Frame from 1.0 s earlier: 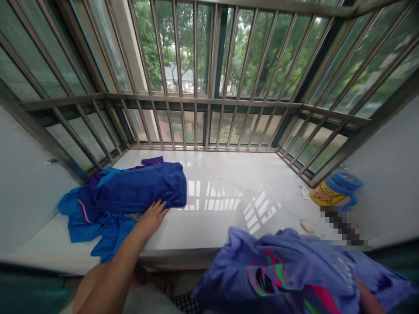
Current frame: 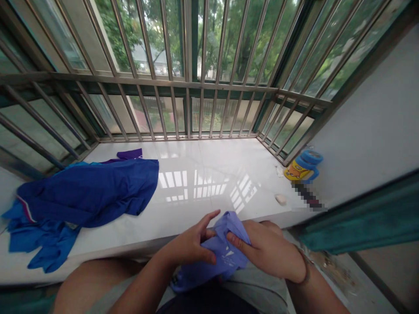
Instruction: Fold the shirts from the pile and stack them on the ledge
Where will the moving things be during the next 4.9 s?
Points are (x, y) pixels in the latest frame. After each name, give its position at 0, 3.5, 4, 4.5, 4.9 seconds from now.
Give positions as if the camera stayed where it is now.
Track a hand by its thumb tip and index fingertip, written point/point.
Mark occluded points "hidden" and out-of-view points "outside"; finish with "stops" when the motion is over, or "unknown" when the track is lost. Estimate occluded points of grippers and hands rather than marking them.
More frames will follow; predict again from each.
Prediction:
lavender printed T-shirt: (219, 253) (213, 249) (211, 246) (202, 247) (190, 250)
right hand: (227, 235)/(224, 241) (244, 216)/(244, 231) (240, 217)/(246, 235) (225, 257)/(234, 263) (232, 261)/(225, 262)

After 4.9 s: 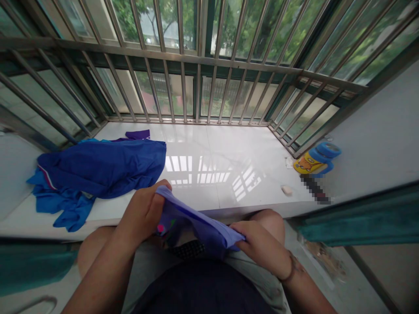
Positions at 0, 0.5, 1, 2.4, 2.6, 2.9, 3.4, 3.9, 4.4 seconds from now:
lavender printed T-shirt: (196, 227) (209, 231) (205, 224) (209, 188) (204, 187) (200, 190) (191, 192) (190, 192) (194, 193)
dark blue shirt: (106, 168) (106, 168) (106, 168) (83, 168) (85, 166) (88, 167) stops
left hand: (165, 190)/(168, 201) (152, 214)/(152, 217) unknown
right hand: (234, 240)/(227, 240) (260, 225)/(259, 232) (272, 217)/(273, 218) (201, 206)/(203, 187) (195, 216)/(198, 192) (194, 220)/(197, 196) (254, 189)/(260, 183) (233, 214)/(233, 220) (252, 218)/(256, 230)

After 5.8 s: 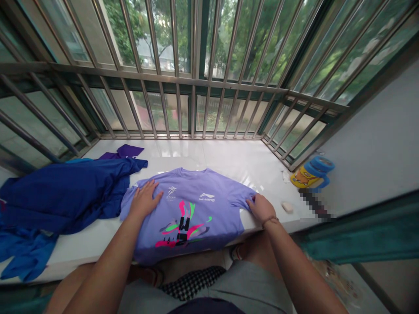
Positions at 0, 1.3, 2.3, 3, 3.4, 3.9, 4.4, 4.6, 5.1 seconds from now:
lavender printed T-shirt: (189, 215) (187, 215) (190, 215) (191, 216) (192, 217) (195, 215) (194, 222) stops
left hand: (161, 192)/(158, 183) (161, 191)/(158, 183) (161, 191)/(159, 184) (171, 184)/(168, 180) (170, 180)/(168, 181) (162, 175)/(157, 175) (168, 192)/(163, 185) (160, 193)/(159, 187) (140, 198)/(136, 192)
right hand: (248, 197)/(252, 200) (241, 201)/(240, 188) (237, 186)/(238, 184) (220, 179)/(220, 180) (229, 197)/(229, 192) (241, 183)/(241, 186) (237, 193)/(237, 191) (243, 194)/(243, 192) (246, 196)/(245, 192)

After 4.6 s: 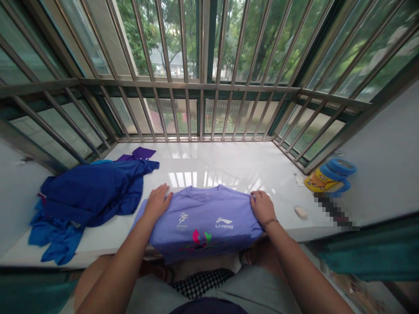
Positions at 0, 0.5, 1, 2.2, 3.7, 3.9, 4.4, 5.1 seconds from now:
left hand: (170, 193)/(169, 188) (152, 198)/(148, 192) (226, 193)/(221, 195) (218, 183)/(220, 185) (220, 197)/(222, 188) (196, 192)/(191, 189) (191, 193)/(189, 193) (179, 205)/(178, 204)
right hand: (251, 197)/(251, 194) (254, 198)/(253, 195) (254, 199)/(253, 196) (275, 212)/(278, 218) (241, 216)/(239, 206) unknown

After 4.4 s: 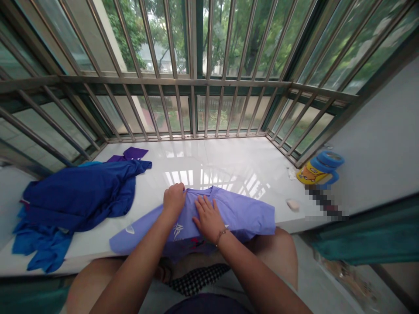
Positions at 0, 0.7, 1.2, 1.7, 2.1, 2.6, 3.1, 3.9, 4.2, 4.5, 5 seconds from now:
left hand: (185, 191)/(184, 191) (173, 205)/(173, 203) (174, 204)/(173, 207) (172, 204)/(172, 206) (160, 222)/(156, 217) (134, 217)/(131, 220) (184, 211)/(185, 198) unknown
right hand: (194, 217)/(194, 202) (198, 213)/(196, 212) (199, 212)/(199, 215) (179, 207)/(183, 207) (183, 203)/(187, 204) (181, 208)/(183, 206) (197, 206)/(195, 200) (230, 206)/(233, 207) (226, 209)/(231, 212) (229, 210)/(234, 214) (227, 188)/(232, 189)

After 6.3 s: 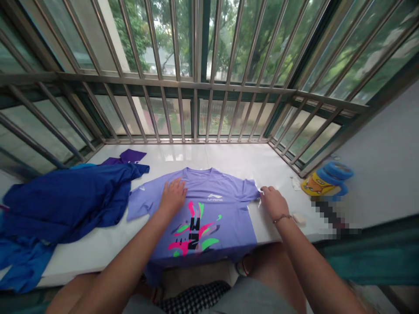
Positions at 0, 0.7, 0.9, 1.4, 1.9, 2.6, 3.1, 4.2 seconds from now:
lavender printed T-shirt: (200, 216) (198, 217) (199, 218) (202, 216) (212, 217) (207, 212) (203, 204) (205, 200)
left hand: (185, 189)/(185, 182) (137, 202)/(134, 208) (153, 190)/(154, 189) (151, 225)/(148, 222) (147, 273)/(143, 286) (182, 196)/(183, 185) (178, 179)/(180, 170) (159, 258)/(157, 242)
right hand: (262, 194)/(261, 192) (207, 224)/(210, 209) (207, 224)/(210, 209) (207, 224)/(210, 210) (218, 216)/(217, 204) (214, 199)/(217, 188) (209, 179)/(211, 171) (230, 255)/(226, 244)

